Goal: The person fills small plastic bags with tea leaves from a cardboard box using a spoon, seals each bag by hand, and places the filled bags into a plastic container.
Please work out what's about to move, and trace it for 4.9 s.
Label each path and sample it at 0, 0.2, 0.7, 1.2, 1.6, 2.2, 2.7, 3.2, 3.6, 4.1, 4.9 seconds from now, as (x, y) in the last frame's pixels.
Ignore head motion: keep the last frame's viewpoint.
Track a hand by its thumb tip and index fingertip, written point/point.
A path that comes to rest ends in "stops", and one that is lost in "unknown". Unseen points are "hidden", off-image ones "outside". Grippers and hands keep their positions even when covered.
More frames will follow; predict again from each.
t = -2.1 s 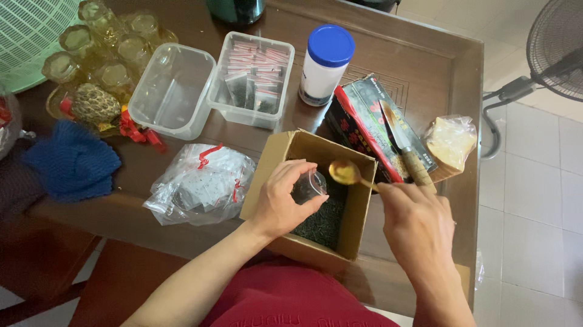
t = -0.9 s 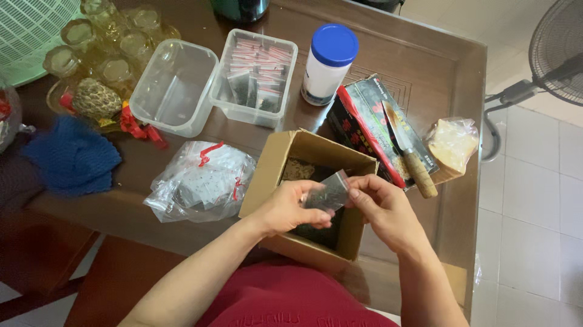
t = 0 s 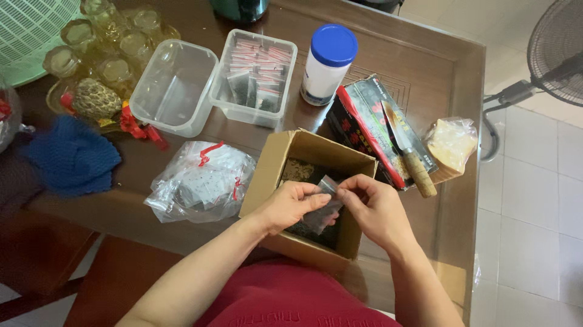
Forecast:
small clear zip bag: (322, 203) (329, 194) (337, 176) (273, 98) (265, 106) hidden hidden hidden hidden hidden hidden
small clear zip bag: hidden hidden hidden hidden hidden hidden hidden hidden hidden (216, 168) (311, 182)
left hand: (326, 198)/(336, 201) (328, 211)/(334, 206) (318, 195)/(312, 167) (271, 114)/(269, 108) (268, 123)/(258, 120) (252, 123)/(255, 123) (251, 109)/(255, 106) (226, 181)/(225, 176) (220, 194)/(212, 181) (203, 180)/(196, 178) (326, 197)/(315, 160)
right hand: (340, 194)/(340, 195) (349, 185)/(350, 185) (355, 172)/(356, 166) (285, 83)/(284, 81) (262, 92)/(260, 90) (271, 124)/(268, 126) (265, 102)/(268, 104) (242, 168)/(238, 168) (245, 181)/(239, 174) (236, 162)/(232, 147) (321, 184)/(325, 189)

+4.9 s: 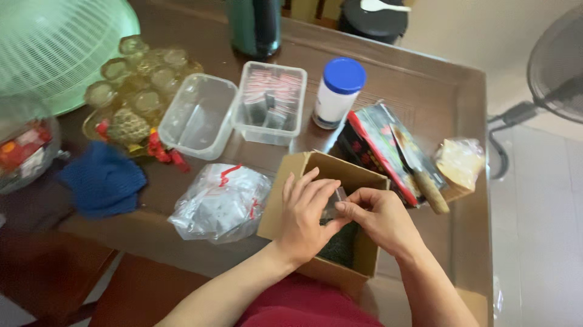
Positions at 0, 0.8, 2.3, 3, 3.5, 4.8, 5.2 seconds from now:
gold spoon: hidden hidden hidden hidden (328, 218) (365, 206) (363, 201)
small clear zip bag: (332, 203) (334, 215) (315, 192) (312, 192) (309, 191) (337, 204) (329, 206)
left hand: (348, 217)/(337, 182) (347, 230)/(341, 198) (329, 204)/(316, 177) (326, 202)/(313, 176) (324, 203)/(310, 176) (341, 221)/(334, 193) (341, 219)/(329, 192)
right hand: (341, 205)/(346, 210) (345, 217)/(351, 218) (326, 216)/(323, 211) (333, 214)/(331, 214) (343, 223)/(329, 220) (395, 227)/(391, 214) (394, 230)/(391, 216)

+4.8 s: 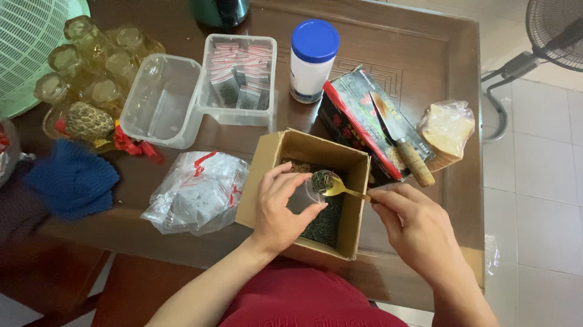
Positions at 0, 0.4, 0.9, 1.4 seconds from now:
gold spoon: (341, 189) (338, 185) (322, 214) hidden
small clear zip bag: (313, 189) (305, 192) (296, 183) (295, 182)
left hand: (320, 206)/(309, 177) (319, 203)/(304, 178) (313, 194)/(297, 170) (309, 191)/(294, 168)
right hand: (374, 208)/(369, 195) (372, 213)/(368, 198) (365, 214)/(347, 201) (325, 222)/(326, 221)

